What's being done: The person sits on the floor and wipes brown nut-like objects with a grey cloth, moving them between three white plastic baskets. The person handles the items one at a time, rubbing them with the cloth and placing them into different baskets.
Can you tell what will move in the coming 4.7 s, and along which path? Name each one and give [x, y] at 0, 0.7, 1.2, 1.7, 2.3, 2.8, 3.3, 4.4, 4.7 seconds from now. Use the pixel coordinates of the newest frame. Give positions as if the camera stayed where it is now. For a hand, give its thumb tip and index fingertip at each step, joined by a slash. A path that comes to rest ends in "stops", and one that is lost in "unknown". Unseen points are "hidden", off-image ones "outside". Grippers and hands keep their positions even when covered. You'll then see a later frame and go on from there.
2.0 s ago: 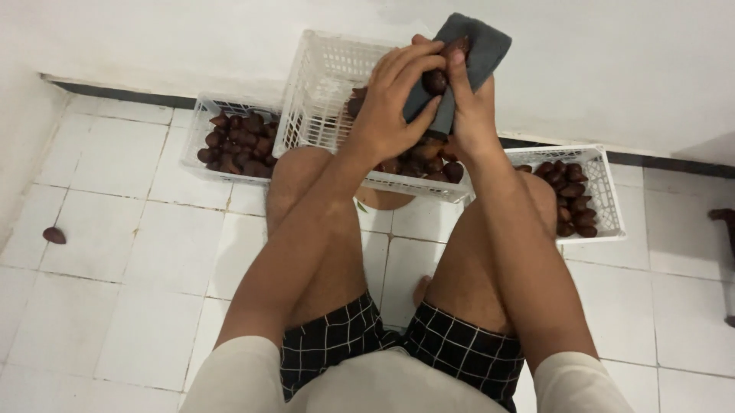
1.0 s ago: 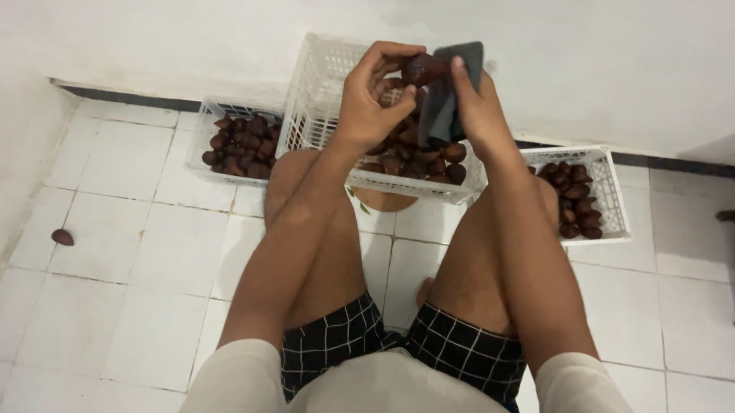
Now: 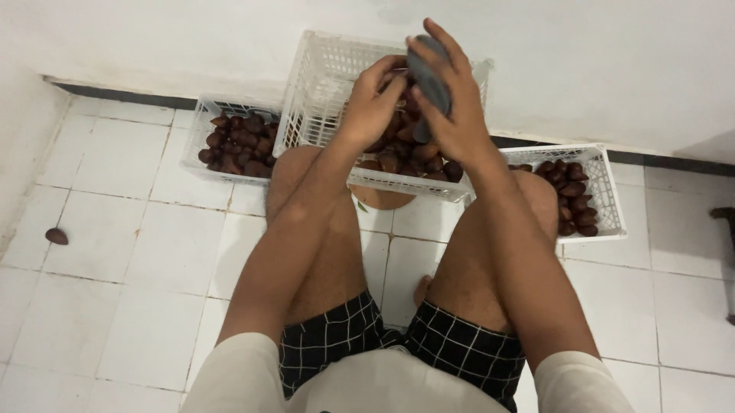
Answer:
grey cloth: [428, 78] [471, 66] [445, 77] [477, 63] [418, 75] [422, 39] [401, 62] [418, 64] [427, 79]
brown snake fruit: [405, 78] [431, 68] [417, 51] [399, 53] [376, 55] [403, 33] hidden hidden [408, 74]
left hand: [404, 75]/[418, 60] [430, 90]/[416, 40] [423, 65]/[416, 36] [441, 68]/[448, 39] [379, 64]/[369, 26] [409, 57]/[400, 28] [379, 43]/[401, 86] [410, 71]/[419, 70] [418, 88]/[428, 59]
right hand: [415, 86]/[410, 40] [489, 45]/[471, 17] [439, 59]/[430, 26] [460, 63]/[468, 8] [420, 28]/[424, 34] [423, 14]/outside [388, 53]/[393, 15] [407, 75]/[396, 41] [430, 59]/[419, 30]

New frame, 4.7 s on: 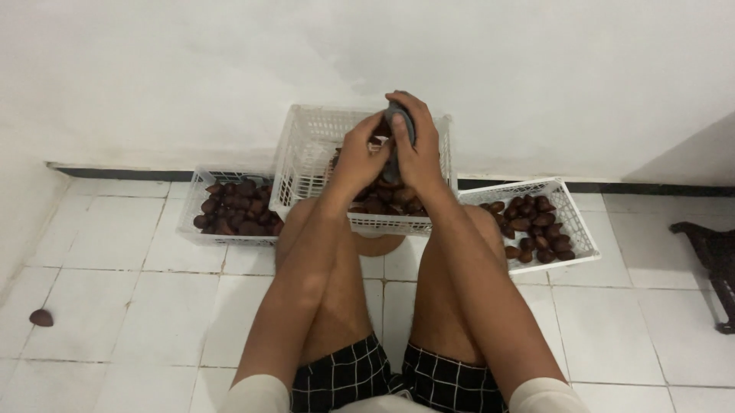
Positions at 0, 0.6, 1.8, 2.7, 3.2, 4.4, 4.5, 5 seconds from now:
grey cloth: [399, 128] [396, 142] [374, 136] [389, 133] [373, 138] [425, 198] [412, 197] [416, 193]
brown snake fruit: [382, 127] [391, 145] [356, 127] [373, 158] [351, 145] [208, 245] [239, 226] hidden
left hand: [392, 137]/[398, 115] [388, 153]/[398, 136] [366, 141]/[358, 113] [396, 170]/[384, 162] [369, 156]/[361, 137] [218, 234]/[206, 229] [248, 223]/[242, 220] [250, 222]/[254, 222]
right hand: [399, 113]/[387, 94] [408, 101]/[380, 107] [375, 123]/[361, 97] [405, 119]/[382, 102] [368, 151]/[355, 127] [418, 193]/[402, 183] [402, 190]/[387, 181] [410, 193]/[395, 179]

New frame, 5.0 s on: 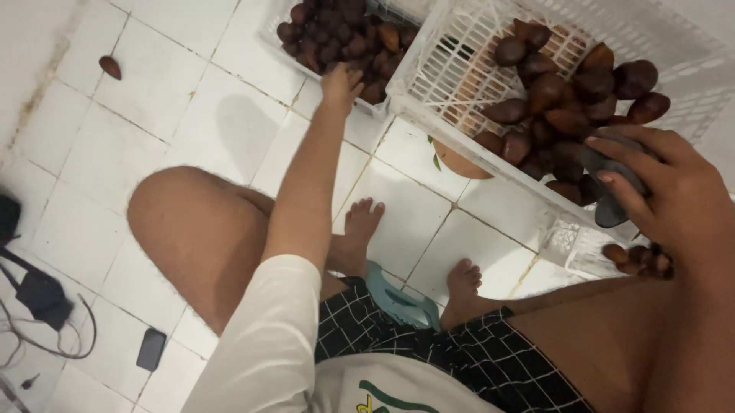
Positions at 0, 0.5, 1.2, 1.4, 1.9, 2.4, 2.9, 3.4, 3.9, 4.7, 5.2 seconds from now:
grey cloth: [611, 184] [627, 194] [651, 185] [639, 171] [604, 134] [708, 125] outside [680, 111] [707, 121] [642, 106] [656, 111]
brown snake fruit: [509, 50] [509, 50] outside outside outside [628, 93] [724, 109] [663, 97] [695, 87] [651, 100] [634, 98]
left hand: [344, 64]/[349, 64] [500, 1]/outside outside/[581, 11] outside outside [622, 127]/[648, 65] [697, 140]/outside [630, 114]/[669, 70] [707, 98]/[651, 83] [624, 123]/[661, 69] [614, 123]/[620, 81]
right hand: [601, 177]/[594, 142] [617, 185]/[611, 149] [644, 160]/[638, 131] [630, 141]/[628, 108] [602, 103]/[611, 71] [609, 191]/[657, 104] outside outside/[722, 40] outside outside/[717, 21] [727, 53]/[690, 22]

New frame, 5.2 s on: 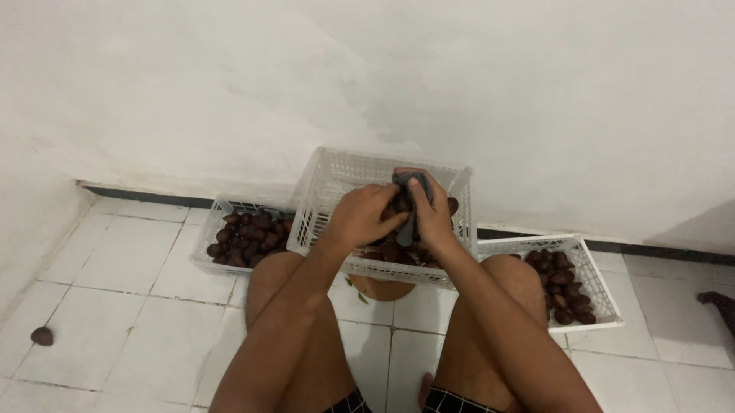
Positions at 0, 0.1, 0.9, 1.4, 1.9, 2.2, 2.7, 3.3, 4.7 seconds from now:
grey cloth: [411, 204] [410, 204] [414, 204] [417, 198] [428, 198] [429, 191] [423, 185] [413, 196] [271, 263]
brown snake fruit: [401, 203] [402, 205] [405, 203] [408, 196] [412, 188] [410, 191] [407, 184] [402, 194] [236, 237]
left hand: [405, 217]/[397, 199] [400, 217]/[406, 194] [403, 214]/[412, 193] [410, 201]/[416, 190] [416, 202]/[409, 172] [405, 183]/[410, 183] [410, 194]/[402, 175] [410, 208]/[402, 185] [252, 252]/[229, 224]
right hand: [413, 175]/[397, 169] [417, 174]/[404, 170] [419, 176]/[409, 167] [409, 212]/[398, 181] [423, 185]/[419, 170] [429, 197]/[417, 166] [427, 198]/[417, 166] [420, 191]/[405, 175] [287, 211]/[282, 194]

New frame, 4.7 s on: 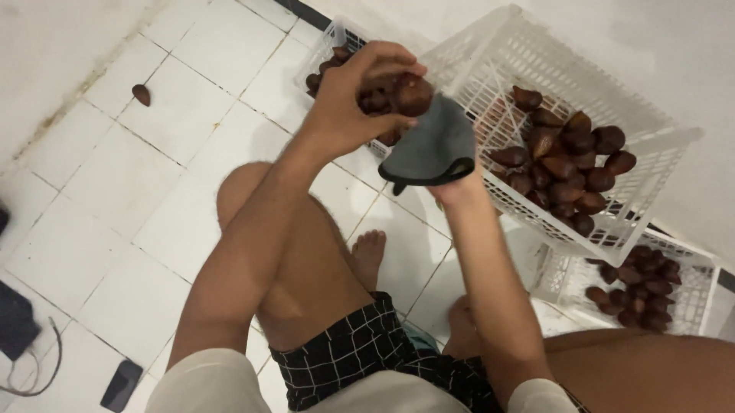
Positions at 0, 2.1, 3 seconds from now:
grey cloth: [432, 147] [488, 156] [487, 146]
left hand: [417, 121]/[414, 72] [313, 28]/[323, 24] [369, 121]/[368, 132]
right hand: [499, 91]/[489, 59] [494, 151]/[494, 129] [494, 156]/[489, 126]

